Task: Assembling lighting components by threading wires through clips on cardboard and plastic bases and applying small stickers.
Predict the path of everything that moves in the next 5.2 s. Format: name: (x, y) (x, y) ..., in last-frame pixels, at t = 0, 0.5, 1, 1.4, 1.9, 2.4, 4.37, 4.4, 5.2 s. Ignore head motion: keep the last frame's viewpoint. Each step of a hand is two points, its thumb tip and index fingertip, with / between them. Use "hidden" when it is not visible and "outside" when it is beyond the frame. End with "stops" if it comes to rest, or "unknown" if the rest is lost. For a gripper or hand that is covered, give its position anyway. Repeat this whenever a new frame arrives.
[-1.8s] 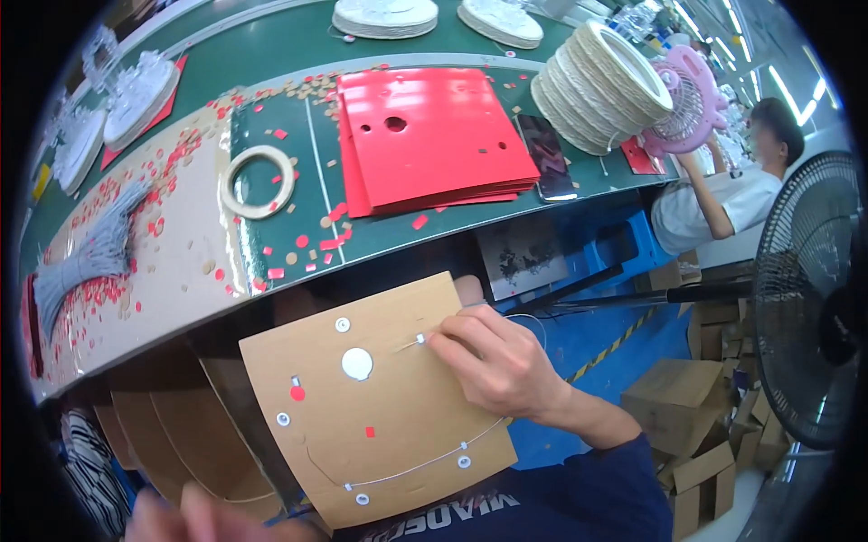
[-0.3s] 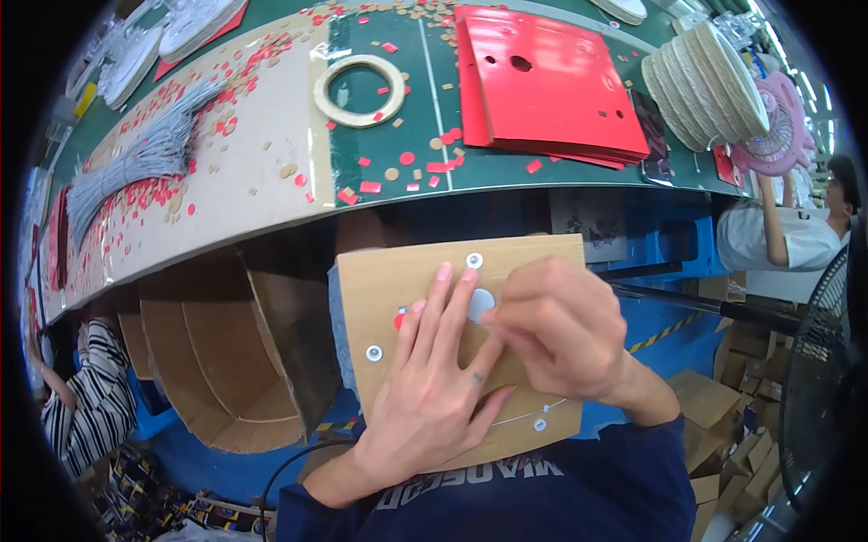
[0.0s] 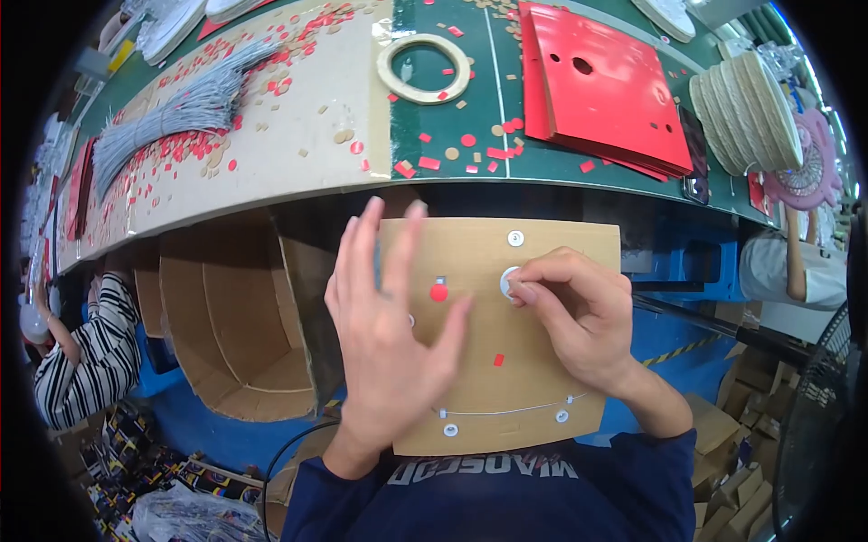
left hand: (446, 298)/(424, 220) (430, 308)/(383, 203) (442, 305)/(399, 198) (442, 305)/(409, 196) (440, 298)/(411, 193) unknown
right hand: (520, 285)/(515, 278) (529, 283)/(514, 266) (522, 315)/(484, 293) (529, 324)/(482, 291) (546, 329)/(492, 290) (534, 328)/(481, 287) (543, 302)/(508, 268) (545, 301)/(510, 267) (518, 317)/(488, 281)

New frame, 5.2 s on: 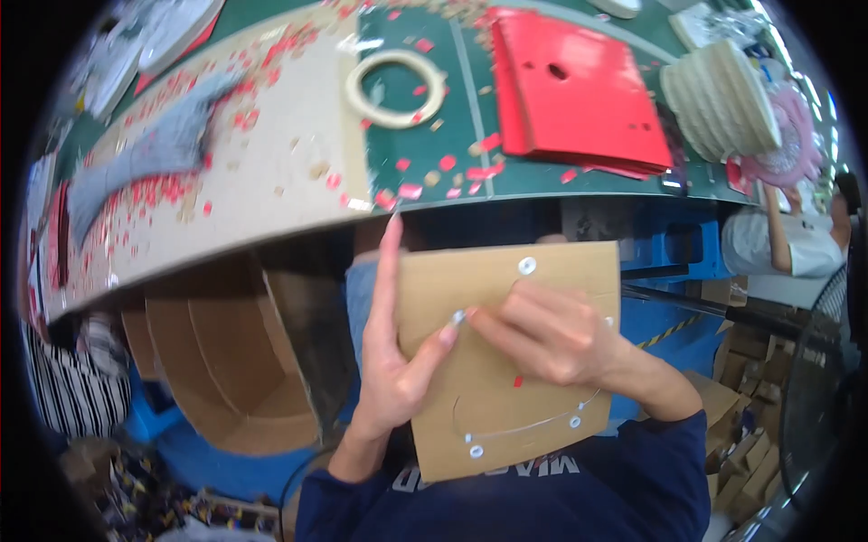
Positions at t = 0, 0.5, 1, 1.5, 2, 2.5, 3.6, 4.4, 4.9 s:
brown cardboard panel with white clips: (510, 366) (486, 354) (501, 353) (500, 336) (502, 344) (507, 347) (496, 354) (488, 379) (490, 378)
thin gray wire: (526, 427) (493, 431) (503, 427) (523, 412) (526, 419) (526, 421) (480, 413) (437, 432) (443, 431)
left hand: (444, 329)/(396, 228) (385, 308)/(393, 303) (403, 311)/(409, 308) (401, 301)/(407, 297) (392, 316)/(399, 318) (377, 327)/(388, 316) (456, 364)/(448, 322) (469, 326)/(460, 331) (443, 326)/(455, 322)
right hand: (509, 339)/(476, 311) (480, 360)/(471, 316) (478, 368)/(488, 304) (559, 364)/(591, 309) (568, 368)/(585, 332) (567, 384)/(585, 347) (493, 319)/(527, 237) (517, 300)/(511, 290) (516, 306)/(509, 299)

